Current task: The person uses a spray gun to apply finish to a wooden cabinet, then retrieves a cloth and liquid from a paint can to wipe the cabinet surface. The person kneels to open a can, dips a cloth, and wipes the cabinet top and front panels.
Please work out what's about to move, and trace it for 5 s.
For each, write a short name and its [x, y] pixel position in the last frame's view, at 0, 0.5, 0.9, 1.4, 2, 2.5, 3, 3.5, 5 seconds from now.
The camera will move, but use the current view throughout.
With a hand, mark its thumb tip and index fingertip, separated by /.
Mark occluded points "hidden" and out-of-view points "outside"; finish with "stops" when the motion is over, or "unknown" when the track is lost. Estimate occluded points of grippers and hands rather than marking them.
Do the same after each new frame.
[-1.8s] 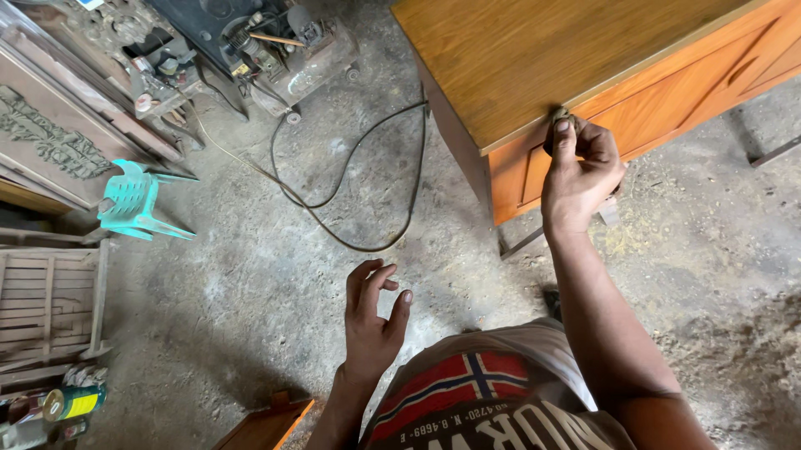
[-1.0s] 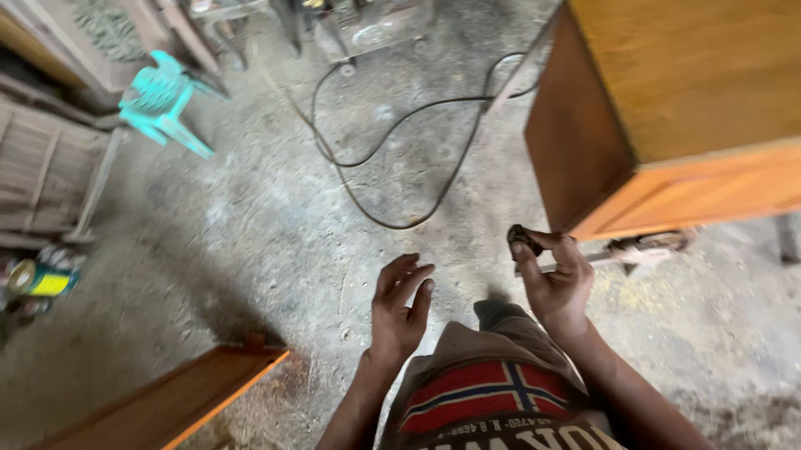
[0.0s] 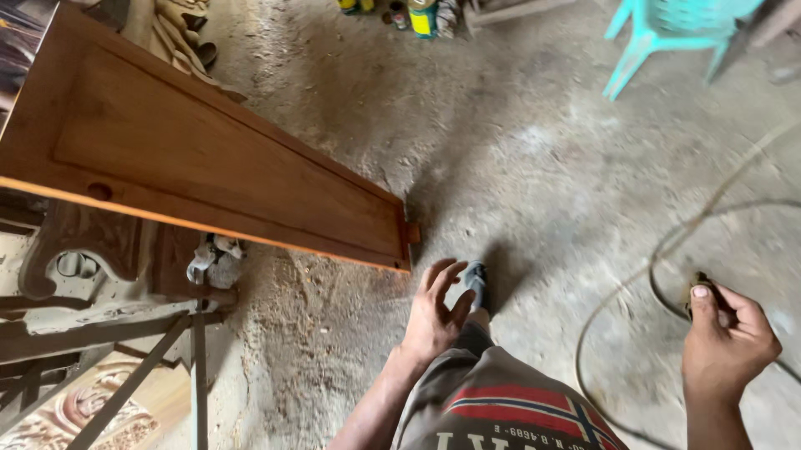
small dark stained rag: [701, 294] [602, 72] outside outside outside outside outside outside outside
small round metal lid: hidden [388, 18] [388, 18] [388, 18] [388, 18] [388, 18] [392, 24] outside [398, 7]
left hand: [470, 296]/[464, 265] [416, 72]/[408, 49] outside outside outside [373, 16]/[370, 7] [389, 32]/[397, 18] [384, 2]/outside [397, 17]/outside
right hand: [703, 300]/[710, 299] [602, 68]/[606, 67] outside outside outside outside outside outside outside

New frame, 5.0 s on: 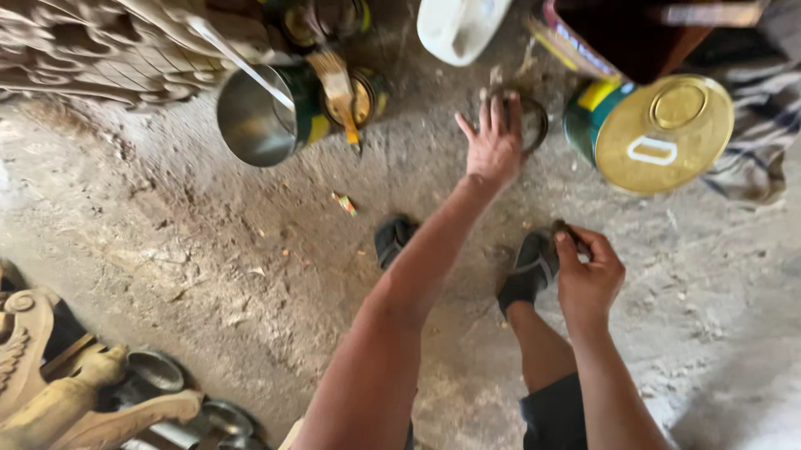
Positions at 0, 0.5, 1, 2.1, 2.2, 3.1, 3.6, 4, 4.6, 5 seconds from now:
small dark stained rag: [564, 234] [543, 229] [517, 225] hidden hidden hidden hidden hidden hidden hidden
small round metal lid: [517, 122] [462, 112] [394, 28] [378, 35] stops
small tin of dark stain: [521, 125] [466, 115] [398, 33] [387, 41] stops
white plastic jug with green cap: [461, 25] [461, 25] [461, 25] [461, 25] [461, 25] [461, 25] [461, 25] [461, 25] outside outside
left hand: [529, 157]/[512, 89] [481, 140]/[456, 70] [399, 58]/outside [375, 23]/outside [388, 5]/outside outside outside outside outside outside
right hand: [560, 232]/[566, 226] [541, 230]/[548, 223] [514, 227]/[521, 218] outside outside outside outside outside outside/[469, 9] outside

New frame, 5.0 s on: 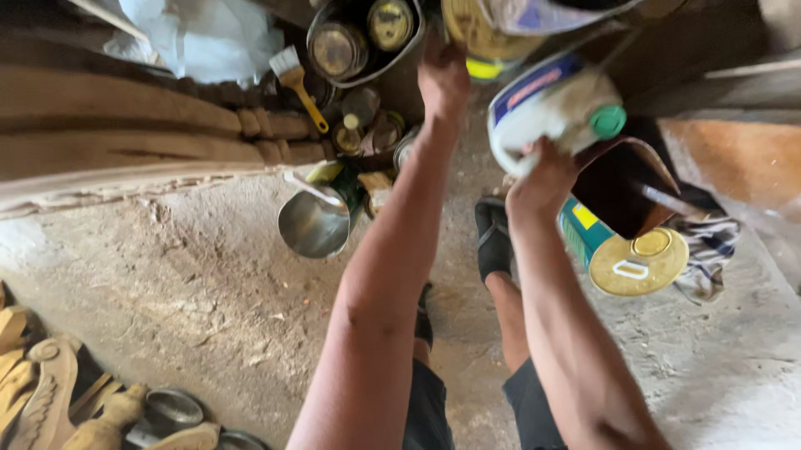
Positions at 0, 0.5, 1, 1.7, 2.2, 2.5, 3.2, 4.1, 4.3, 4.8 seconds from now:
white plastic jug with green cap: [551, 115] [593, 92] [566, 129] stops
large green and yellow can: [491, 32] [495, 75] stops
left hand: [462, 46]/[445, 21] [476, 98]/[448, 74] [476, 428]/[472, 396] [603, 344]/[626, 315] [467, 210]/[460, 175] [432, 184]/[427, 158] [434, 182]/[437, 137] [431, 162]/[390, 144] [408, 193]/[398, 184] [399, 177]/[383, 166]
right hand: [543, 144]/[535, 150] [590, 101]/[600, 91] [543, 427]/[569, 414] [664, 399]/[691, 393] [612, 364]/[631, 351] [593, 349]/[605, 331] [567, 338]/[575, 320] [582, 312]/[589, 295] [578, 305]/[586, 290] [574, 300]/[580, 285]

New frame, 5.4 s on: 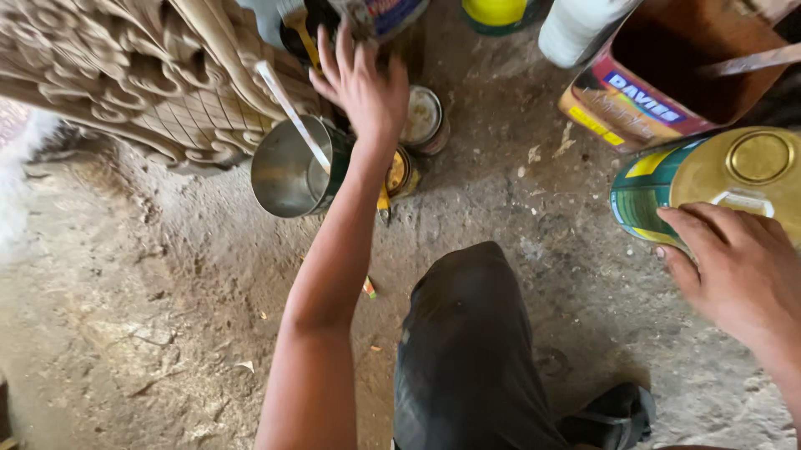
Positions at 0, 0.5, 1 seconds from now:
left hand: [394, 65]/[378, 48] [571, 169]/[581, 133] [699, 246]/[731, 213]
right hand: [661, 248]/[662, 207] outside [785, 222]/outside

